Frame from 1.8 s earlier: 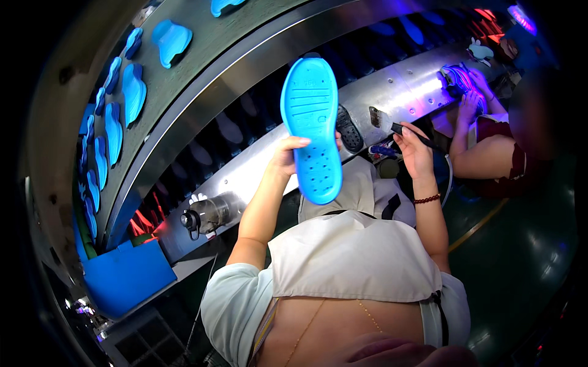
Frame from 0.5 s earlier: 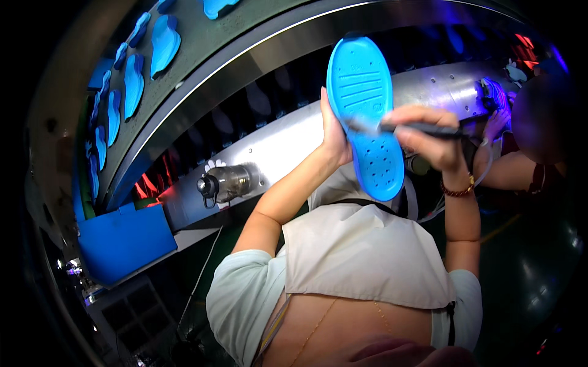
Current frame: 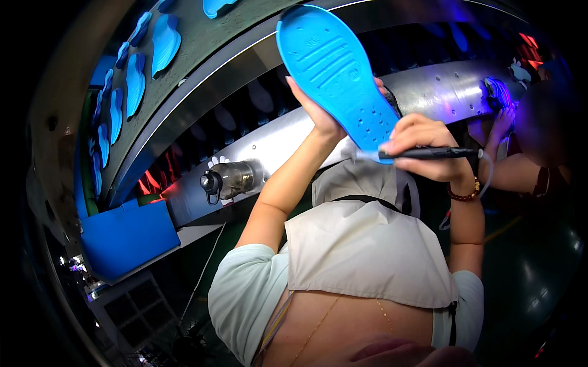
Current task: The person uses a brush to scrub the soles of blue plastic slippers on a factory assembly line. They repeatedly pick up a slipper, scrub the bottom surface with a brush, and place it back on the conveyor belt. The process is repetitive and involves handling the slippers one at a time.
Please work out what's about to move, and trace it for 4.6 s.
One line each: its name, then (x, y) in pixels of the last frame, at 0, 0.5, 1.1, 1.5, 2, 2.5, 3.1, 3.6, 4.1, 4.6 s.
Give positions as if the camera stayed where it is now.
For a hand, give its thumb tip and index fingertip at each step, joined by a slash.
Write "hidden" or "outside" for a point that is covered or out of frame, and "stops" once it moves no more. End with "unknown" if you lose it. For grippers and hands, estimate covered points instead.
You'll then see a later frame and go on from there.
black-handled brush with hose: (415, 153) (414, 146) (424, 158) (429, 143) (449, 157) (439, 128) (438, 111) (443, 150) (439, 116) (437, 122)
blue slipper sole: (342, 84) (335, 72) (395, 59) (416, 106) (396, 115) (369, 92) (383, 103) (357, 75) (375, 52) (393, 44)
left hand: (282, 80)/(361, 61) (271, 65)/(345, 39) (350, 75)/(382, 69) (385, 87)/(404, 103) (371, 88)/(381, 104) (322, 65)/(379, 65) (335, 68)/(394, 67) (298, 55)/(357, 36) (321, 38)/(367, 26) (353, 46)/(380, 40)
right hand: (400, 162)/(392, 151) (411, 150)/(406, 139) (419, 168)/(412, 154) (426, 149)/(420, 139) (440, 162)/(431, 152) (435, 134)/(431, 120) (428, 122)/(426, 110) (434, 159)/(430, 147) (438, 123)/(433, 109) (433, 124)/(426, 114)

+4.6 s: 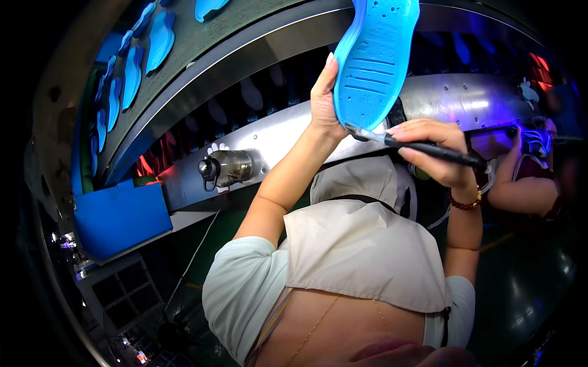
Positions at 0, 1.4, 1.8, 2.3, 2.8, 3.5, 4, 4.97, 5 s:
black-handled brush with hose: (412, 145) (453, 141) (431, 104) (458, 93) (436, 145) (459, 154) (457, 148) stops
blue slipper sole: (375, 53) (398, 111) (413, 97) (403, 107) (397, 112) outside hidden hidden hidden
left hand: (327, 56)/(361, 49) (385, 87)/(392, 104) (402, 95)/(404, 105) (388, 98)/(398, 108) (379, 96)/(393, 111) outside outside (488, 3)/outside (485, 3)/outside
right hand: (407, 147)/(400, 135) (446, 150)/(439, 140) (416, 96)/(412, 105) (455, 83)/(449, 85) (461, 137)/(437, 137) (478, 160)/(464, 150) (475, 151)/(461, 145) (464, 145)/(454, 139) (463, 144)/(453, 137)

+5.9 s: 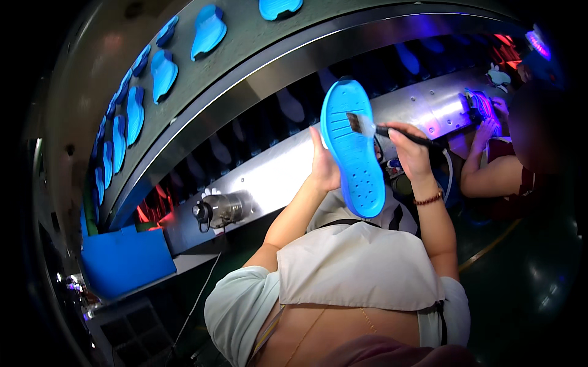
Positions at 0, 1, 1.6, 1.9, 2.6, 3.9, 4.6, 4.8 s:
black-handled brush with hose: (393, 134) (372, 129) (372, 140) (378, 154) (388, 167) (406, 170) (410, 170) (391, 143)
blue slipper sole: (354, 149) (347, 157) (336, 136) (316, 117) (297, 108) (364, 147) (331, 130) (344, 142)
left hand: (308, 129)/(368, 130) (308, 134)/(360, 134) (285, 124)/(341, 111) (268, 121)/(335, 97) (243, 116)/(302, 79) (340, 129)/(355, 144) (279, 114)/(309, 115) (305, 113)/(356, 111)
right hand: (394, 133)/(388, 123) (364, 137)/(360, 128) (368, 147)/(362, 137) (371, 160)/(363, 150) (384, 175)/(376, 162) (402, 179)/(391, 171) (406, 177)/(399, 165) (387, 144)/(382, 136)

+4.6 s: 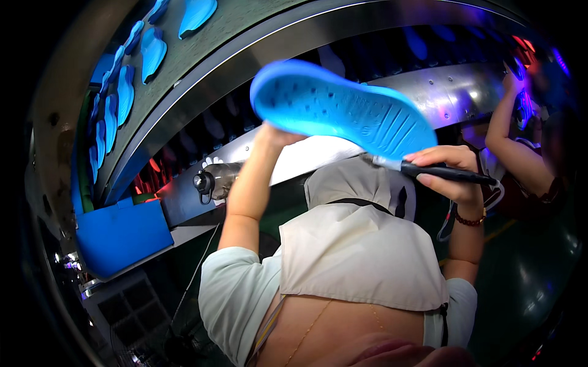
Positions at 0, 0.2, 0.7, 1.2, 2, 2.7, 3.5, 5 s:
black-handled brush with hose: (427, 171) (409, 134) (402, 137) (420, 146) (412, 136) (431, 155) (449, 150) (452, 143)
blue slipper sole: (345, 110) (357, 124) (355, 111) (338, 82) (378, 60) (412, 121) (388, 118) outside
left hand: (286, 85)/(321, 89) (316, 86)/(374, 91) (305, 79)/(369, 74) (277, 51)/(346, 35) (335, 63)/(366, 54) (392, 97)/(404, 111) (363, 100)/(371, 109) outside
right hand: (422, 177)/(416, 163) (405, 135)/(400, 124) (398, 140)/(397, 129) (418, 153)/(412, 140) (410, 140)/(405, 127) (425, 162)/(417, 152) (441, 157)/(434, 146) (461, 148)/(456, 141)

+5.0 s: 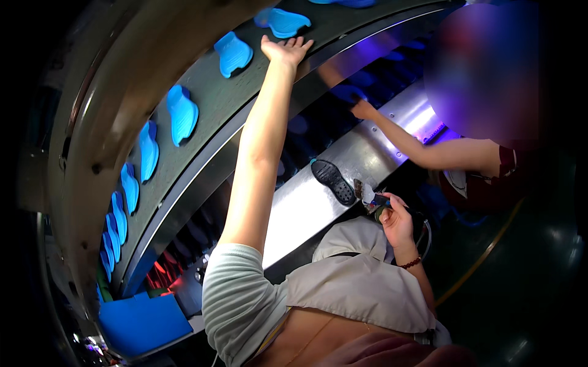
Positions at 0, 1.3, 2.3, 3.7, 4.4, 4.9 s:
black-handled brush with hose: (381, 199) (384, 193) (307, 155) (315, 225) (321, 207) (313, 211)
blue slipper sole: hidden (341, 31) (299, 205) (258, 191) (243, 184) (280, 159)
left hand: (264, 36)/(285, 40) (344, 43)/(332, 41) (264, 194)/(309, 183) (224, 201)/(269, 169) (205, 197)/(241, 154) (256, 189)/(282, 169)
right hand: (393, 198)/(386, 195) (382, 194)/(378, 187) (304, 156)/(303, 150) (310, 232)/(299, 230) (320, 214)/(309, 208) (315, 216)/(306, 207)

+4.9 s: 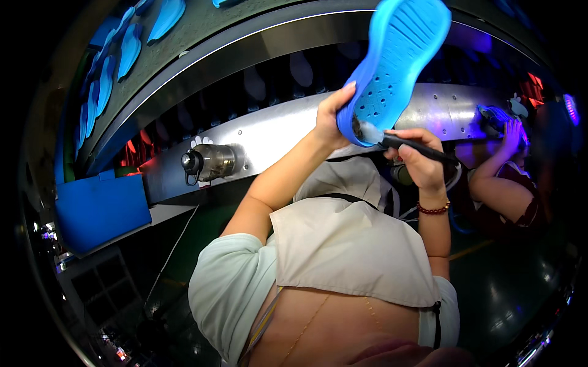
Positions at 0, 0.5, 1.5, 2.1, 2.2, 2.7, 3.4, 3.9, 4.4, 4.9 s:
black-handled brush with hose: (402, 144) (422, 167) (426, 144) (413, 155) (406, 188) (435, 140) (431, 140) (434, 154) (452, 157) (452, 119)
blue slipper sole: (393, 70) (407, 120) (369, 111) (379, 110) (364, 101) (381, 79) (410, 64) (432, 106) (414, 129) (414, 113)
left hand: (349, 84)/(380, 81) (382, 101)/(395, 112) (326, 72)/(385, 81) (331, 66)/(391, 69) (312, 65)/(373, 62) (331, 39)/(379, 46) (368, 62)/(397, 60) (410, 80)/(419, 97) (409, 105)/(403, 120) (396, 92)/(410, 107)
right hand: (403, 150)/(396, 135) (416, 179)/(411, 164) (422, 146)/(419, 131) (404, 155)/(404, 144) (397, 190)/(393, 181) (435, 147)/(431, 135) (427, 145)/(424, 133) (428, 157)/(423, 146) (444, 161)/(437, 151) (448, 118)/(442, 113)

